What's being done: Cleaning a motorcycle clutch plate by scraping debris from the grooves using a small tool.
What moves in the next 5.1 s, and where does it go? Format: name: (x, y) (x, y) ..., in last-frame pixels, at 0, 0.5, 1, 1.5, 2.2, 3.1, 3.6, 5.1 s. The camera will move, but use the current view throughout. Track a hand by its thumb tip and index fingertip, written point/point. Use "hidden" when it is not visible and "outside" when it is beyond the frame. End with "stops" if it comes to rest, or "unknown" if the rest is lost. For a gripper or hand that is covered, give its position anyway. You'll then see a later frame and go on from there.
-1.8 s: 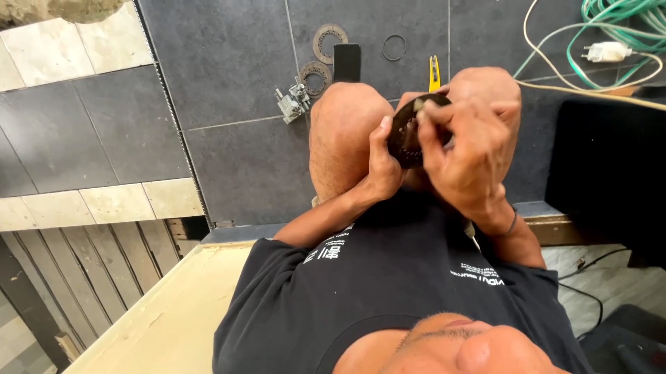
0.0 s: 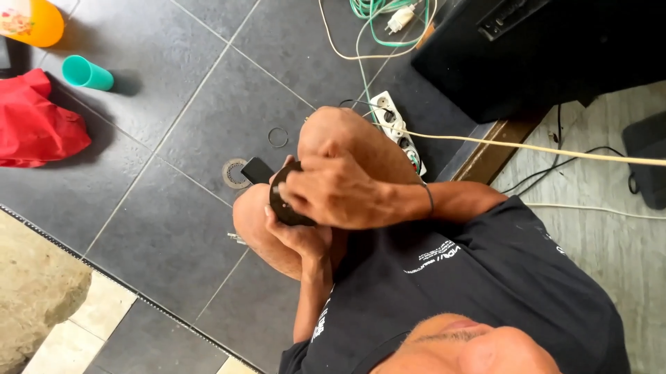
dark toothed metal clutch plate: (295, 194) (297, 194) (294, 195) (293, 201) (299, 191) (291, 190) (276, 200) (298, 189)
small metal scraper blade: (281, 189) (296, 180) (281, 190) (277, 189) (269, 200) (269, 195) (265, 188) (277, 179)
left hand: (258, 204)/(285, 168) (265, 199)/(292, 167) (256, 206)/(284, 177) (252, 207)/(276, 175) (275, 198)/(290, 172) (269, 199)/(287, 158) (249, 201)/(275, 174) (266, 196)/(287, 157)
right hand: (278, 187)/(294, 193) (284, 196)/(301, 200) (282, 194)/(298, 200) (272, 196)/(287, 196) (276, 195)/(276, 193) (277, 197)/(278, 195) (264, 191)/(276, 189) (273, 183)/(288, 182)

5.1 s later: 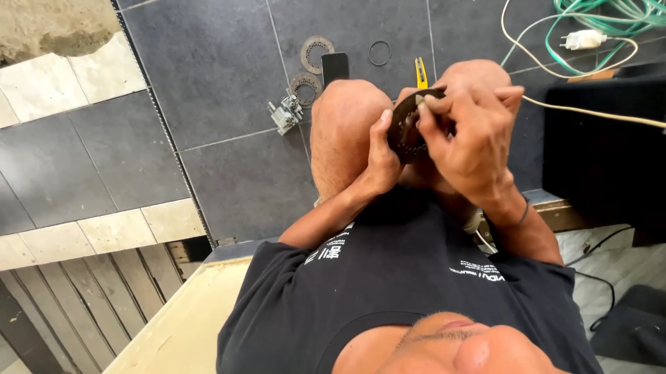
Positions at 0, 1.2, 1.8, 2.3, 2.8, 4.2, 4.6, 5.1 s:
dark toothed metal clutch plate: (418, 126) (418, 120) (411, 121) (402, 124) (403, 125) (468, 129) (454, 119) (425, 102)
small metal scraper blade: (419, 100) (408, 116) (404, 116) (395, 112) (404, 108) (457, 122) (434, 119) (400, 99)
left hand: (386, 107)/(435, 87) (387, 103)/(420, 87) (378, 94)/(413, 93) (367, 104)/(414, 91) (363, 122)/(415, 80) (438, 86)/(539, 85) (417, 87)/(519, 77) (396, 74)/(434, 90)
right hand: (412, 101)/(425, 112) (406, 112)/(420, 121) (402, 105)/(420, 117) (395, 111)/(409, 116) (408, 107)/(417, 101) (476, 119)/(483, 128) (452, 112)/(462, 128) (404, 106)/(414, 114)

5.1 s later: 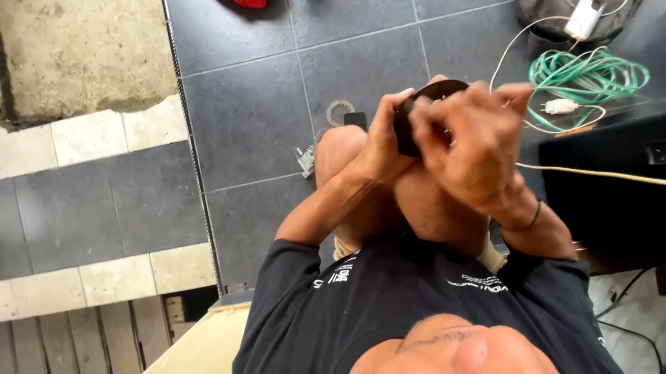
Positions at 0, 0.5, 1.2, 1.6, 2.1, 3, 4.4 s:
dark toothed metal clutch plate: (429, 116) (419, 125) (430, 130) (429, 126) (413, 126) (439, 135) (433, 124)
small metal scraper blade: (410, 106) (408, 107) (428, 114) (428, 101) (426, 106) (434, 131) (415, 124)
left hand: (406, 96)/(435, 106) (397, 100)/(430, 102) (407, 110)/(449, 106) (405, 112)/(446, 111) (379, 111)/(424, 97) (407, 134)/(446, 91) (415, 133)/(460, 70)
right hand: (413, 111)/(421, 117) (419, 102)/(429, 105) (430, 115)/(437, 117) (432, 111)/(440, 115) (433, 115)/(439, 105) (435, 134)/(448, 133) (425, 137)/(430, 135)

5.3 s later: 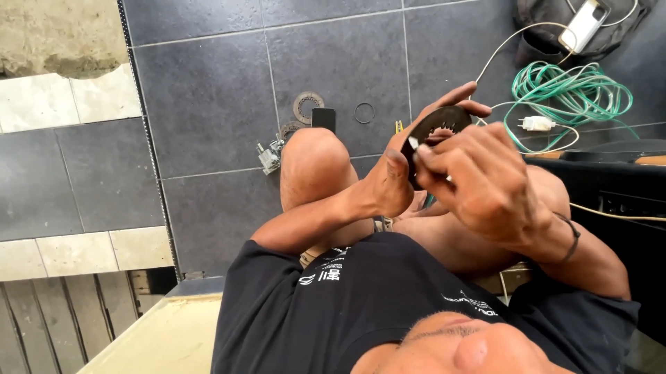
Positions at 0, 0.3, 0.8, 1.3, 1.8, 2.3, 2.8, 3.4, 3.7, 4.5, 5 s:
dark toothed metal clutch plate: (435, 145) (437, 147) (433, 148) (434, 144) (429, 147) (431, 153) (410, 110) (386, 101) (383, 94) (383, 100) (375, 95)
small metal scraper blade: (414, 143) (426, 127) (425, 126) (408, 148) (430, 122) (441, 122) (475, 94) (427, 105) (417, 106) (423, 103) (422, 103)
left hand: (396, 154)/(471, 88) (397, 156)/(473, 93) (390, 157)/(468, 95) (389, 166)/(471, 100) (389, 158)/(468, 97) (432, 150)/(462, 94) (365, 90)/(437, 50) (343, 92)/(396, 40) (331, 82)/(382, 32) (343, 82)/(402, 47) (338, 72)/(393, 45)
right hand: (422, 154)/(430, 154) (422, 151)/(430, 155) (424, 147)/(435, 150) (415, 159)/(425, 161) (427, 148)/(437, 154) (440, 133)/(452, 141) (480, 94)/(493, 92) (437, 112)/(438, 112) (421, 118)/(421, 131) (432, 108)/(439, 105) (423, 119)/(428, 115)

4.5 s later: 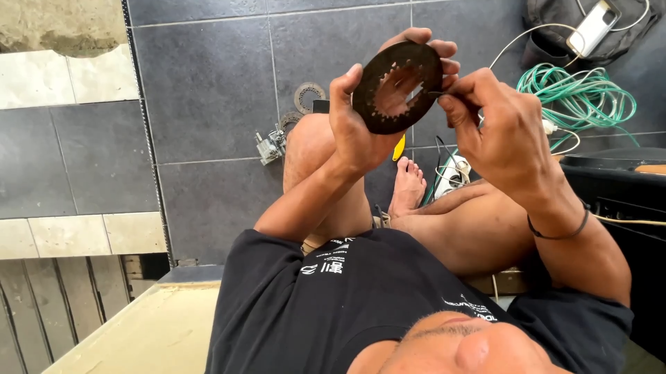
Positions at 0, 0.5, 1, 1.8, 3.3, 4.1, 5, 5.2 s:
dark toothed metal clutch plate: (398, 87) (390, 82) (388, 84) (388, 82) (379, 84) (375, 83) stops
small metal scraper blade: (436, 93) (435, 94) (417, 114) (419, 112) (402, 124) (409, 113) stops
left hand: (357, 67)/(422, 33) (353, 56)/(413, 29) (351, 53)/(408, 30) (352, 51)/(408, 28) (340, 62)/(389, 30) (334, 73)/(373, 30) stops
right hand: (445, 100)/(453, 97) (435, 111)/(440, 107) (429, 117)/(435, 115) (429, 120)/(434, 117) (417, 123)/(421, 120) stops

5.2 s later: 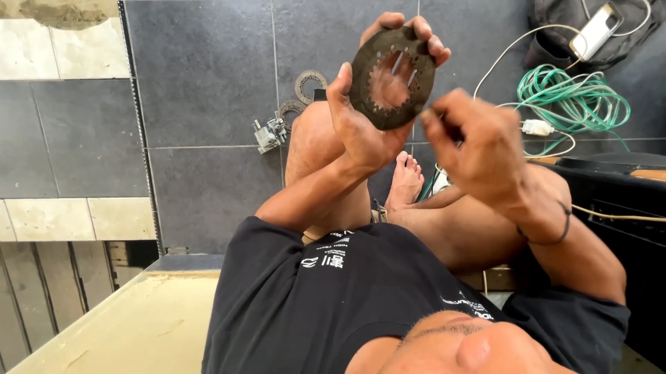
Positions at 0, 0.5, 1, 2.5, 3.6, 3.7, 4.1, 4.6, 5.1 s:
dark toothed metal clutch plate: (392, 78) (392, 75) (391, 77) (389, 78) (387, 71) (385, 70) (379, 50) (390, 57) (395, 64)
small metal scraper blade: (425, 109) (420, 104) (411, 116) (404, 120) (405, 115) (419, 100) (486, 64) (439, 91) (410, 108)
left hand: (352, 67)/(396, 20) (349, 68)/(394, 20) (348, 70)/(394, 22) (346, 69)/(390, 21) (343, 66)/(384, 15) (340, 61)/(381, 10) (330, 43)/outside (343, 57)/outside (350, 52)/(387, 12)
right hand: (429, 117)/(436, 117) (422, 121)/(428, 120) (420, 121)/(428, 122) (416, 123)/(421, 121) (415, 123)/(421, 123) (430, 106)/(437, 108) (486, 72)/(490, 64) (451, 98)/(453, 95) (423, 117)/(420, 112)

